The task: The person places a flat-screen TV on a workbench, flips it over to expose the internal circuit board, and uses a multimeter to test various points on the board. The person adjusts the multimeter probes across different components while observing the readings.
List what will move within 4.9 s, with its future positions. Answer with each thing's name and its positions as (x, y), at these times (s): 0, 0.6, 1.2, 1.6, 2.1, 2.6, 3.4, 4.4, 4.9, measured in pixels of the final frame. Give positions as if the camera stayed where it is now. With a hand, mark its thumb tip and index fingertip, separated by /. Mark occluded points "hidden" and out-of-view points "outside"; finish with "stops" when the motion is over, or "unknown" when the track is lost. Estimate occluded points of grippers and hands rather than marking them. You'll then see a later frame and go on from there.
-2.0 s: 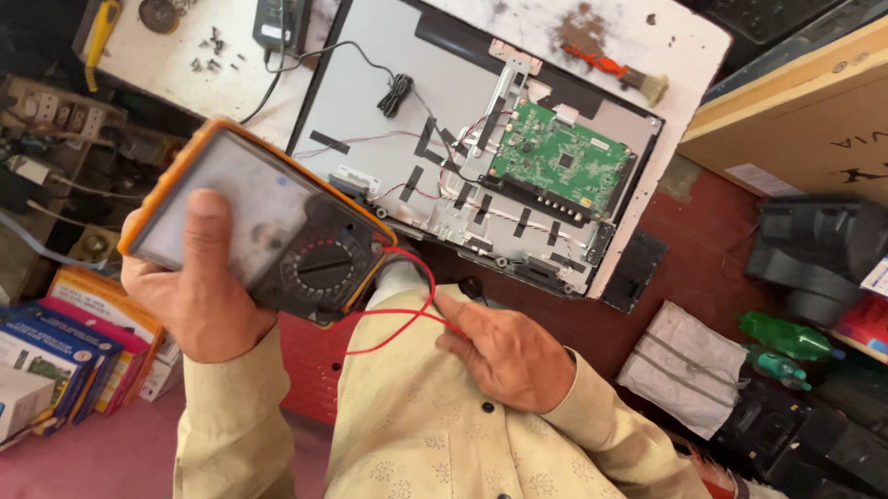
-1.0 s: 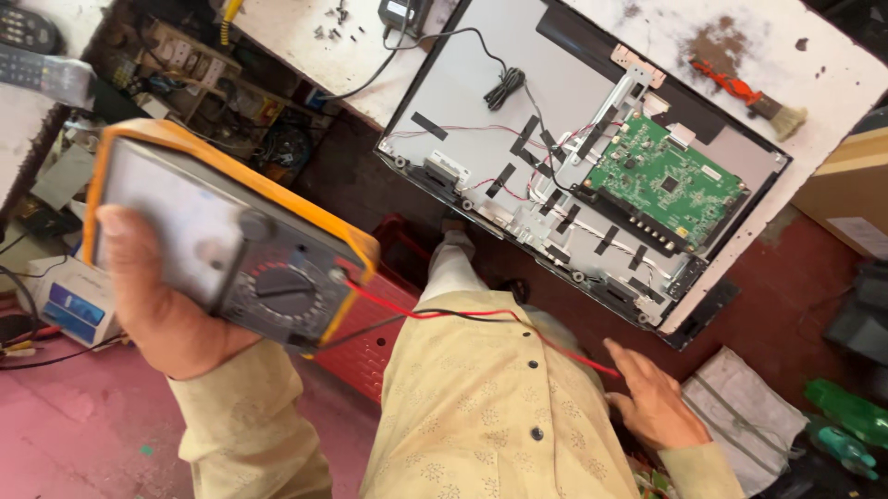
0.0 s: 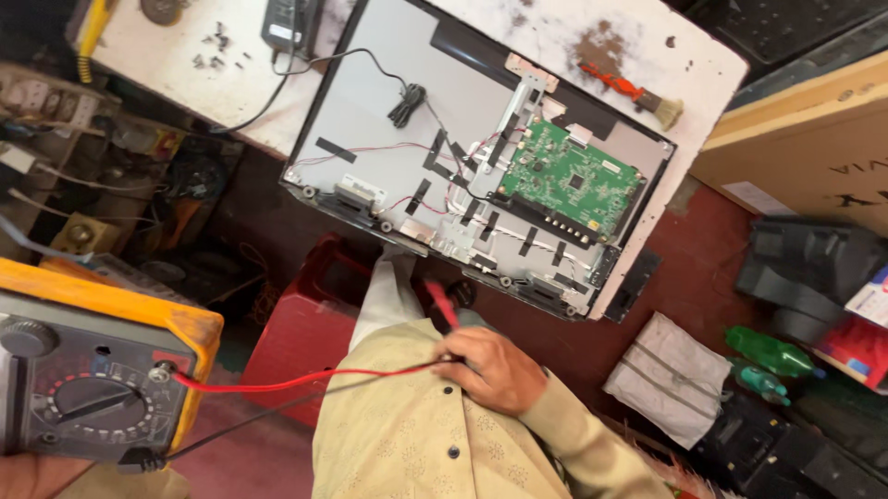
orange analog multimeter: (62, 369) (297, 167) (451, 77) (467, 67) (459, 68) stops
red test probe with lead: (443, 305) (621, 399) (621, 378) (631, 338) (581, 263) (575, 257) (509, 254) (567, 264) (483, 265)
black test probe with lead: (451, 358) (614, 395) (601, 338) (627, 281) (563, 225) (568, 249) (478, 250) (410, 176) (438, 197)
left hand: outside (270, 110)/(274, 100) (477, 21)/(437, 26) (495, 16)/(455, 2) (485, 174)/(501, 141) (472, 205)/(476, 196) (468, 244)/(493, 216) (388, 151)/(430, 172) (414, 214)/(452, 171)
right hand: (440, 371)/(439, 360) (622, 375)/(624, 387) (621, 369)/(616, 361) (619, 318)/(625, 311) (564, 257)/(566, 243) (556, 254)/(575, 231) (518, 267)/(526, 246) (564, 263)/(576, 258) (504, 269)/(513, 254)

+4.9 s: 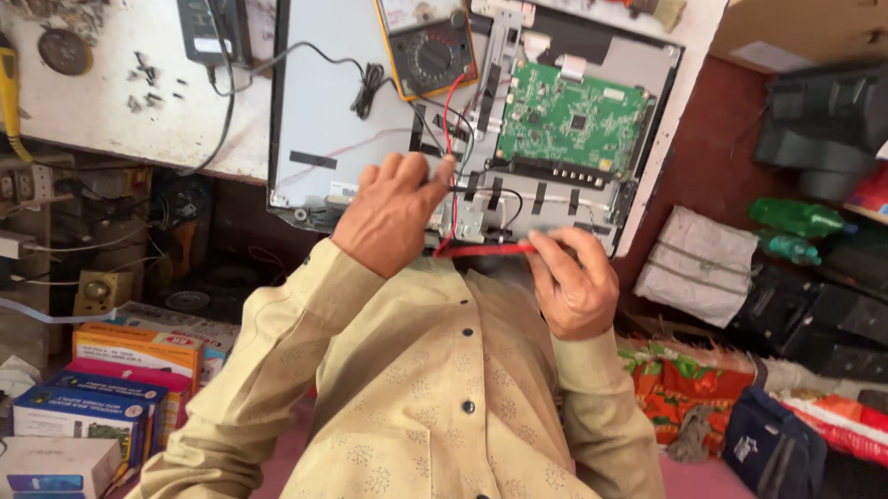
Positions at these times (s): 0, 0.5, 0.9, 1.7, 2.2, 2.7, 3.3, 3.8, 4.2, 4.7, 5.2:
red test probe with lead: (506, 249) (518, 229) (639, 230) (578, 202) (566, 208) (575, 216) (581, 216) (591, 235) (592, 230) (592, 179) (559, 145)
black test probe with lead: (441, 186) (444, 265) (402, 209) (483, 177) (468, 150) (444, 182) (455, 234) (491, 228) (528, 200) stops
left hand: (420, 210)/(449, 155) (460, 281)/(495, 218) (375, 202)/(421, 159) (497, 177)/(498, 161) (483, 153)/(482, 139) (460, 184)/(458, 172) (467, 232)/(467, 219) (505, 226)/(506, 211) (545, 194)/(545, 184) stops
right hand: (529, 247)/(536, 233) (519, 232)/(525, 215) (626, 205)/(629, 202) (576, 209)/(578, 191) (570, 213)/(568, 198) (572, 217)/(574, 205) (578, 220)/(582, 206) (583, 230)/(589, 223) (585, 230)/(592, 223) (590, 183)/(595, 170) (551, 135)/(561, 136)

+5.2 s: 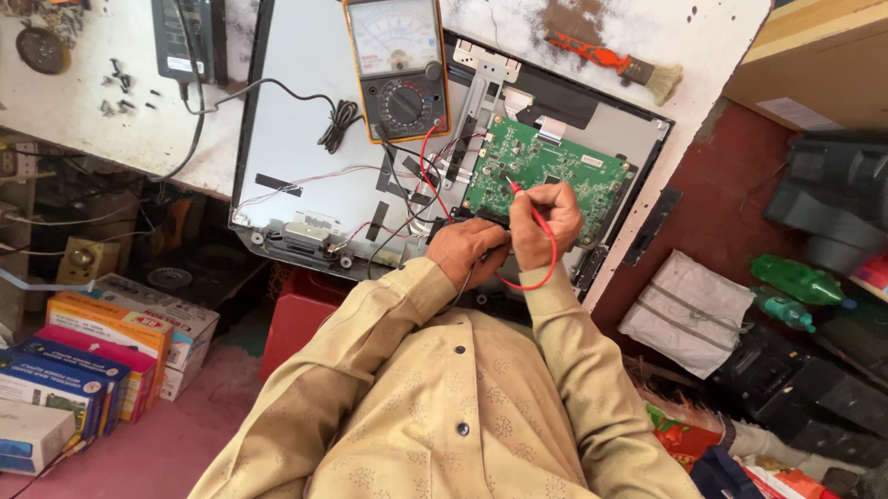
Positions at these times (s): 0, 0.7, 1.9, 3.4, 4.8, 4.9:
red test probe with lead: (527, 204) (535, 187) (528, 179) (432, 46) (436, 74) (439, 73)
black test probe with lead: (486, 255) (490, 252) (492, 248) (371, 209) (378, 228) (381, 227)
left hand: (504, 252)/(508, 242) (503, 255)/(504, 245) (505, 249)/(509, 235) (390, 194)/(379, 195) (396, 221)/(388, 219) (400, 221)/(391, 218)
right hand: (521, 192)/(531, 195) (525, 179)/(523, 170) (519, 180)/(518, 168) (429, 91)/(413, 56) (404, 102)/(412, 85) (407, 103)/(415, 86)

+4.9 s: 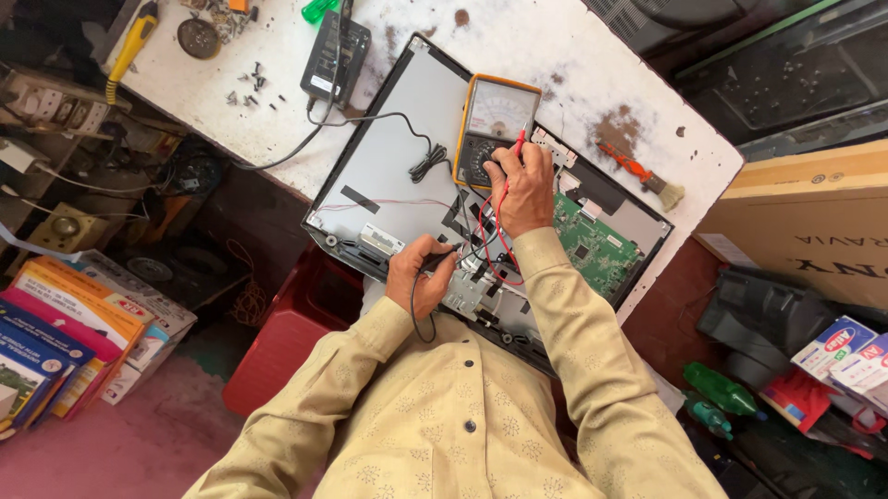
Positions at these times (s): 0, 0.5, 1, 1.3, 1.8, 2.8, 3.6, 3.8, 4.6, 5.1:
red test probe with lead: (518, 150) (515, 142) (579, 270) (598, 310) (582, 318) (568, 253) stops
black test probe with lead: (436, 259) (439, 240) (487, 269) (512, 293) (523, 295) stops
left hand: (454, 257)/(446, 254) (464, 234)/(456, 229) (504, 269)/(510, 254) (529, 296)/(529, 284) stops
right hand: (485, 165)/(495, 154) (485, 158)/(493, 143) (572, 264)/(583, 252) (592, 311)/(596, 301) (577, 313)/(580, 306) (561, 245)/(563, 239) stops

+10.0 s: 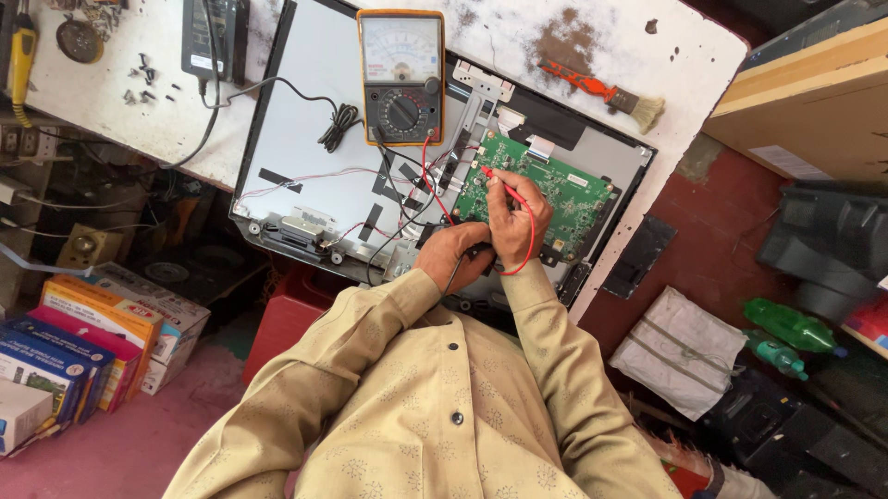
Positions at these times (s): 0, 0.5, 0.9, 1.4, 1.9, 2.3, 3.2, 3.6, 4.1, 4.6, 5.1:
red test probe with lead: (504, 186) (504, 186) (504, 186) (505, 185) (505, 186) (505, 187) (505, 187) (505, 186) (505, 187) (549, 211) (541, 245)
right hand: (495, 180)/(496, 174) (495, 181)/(496, 174) (494, 180)/(496, 174) (495, 180)/(496, 174) (496, 181)/(498, 175) (495, 181)/(497, 175) (495, 180)/(497, 175) (495, 181)/(497, 175) (495, 180)/(497, 175) (546, 210)/(545, 199) (539, 243)/(545, 233)

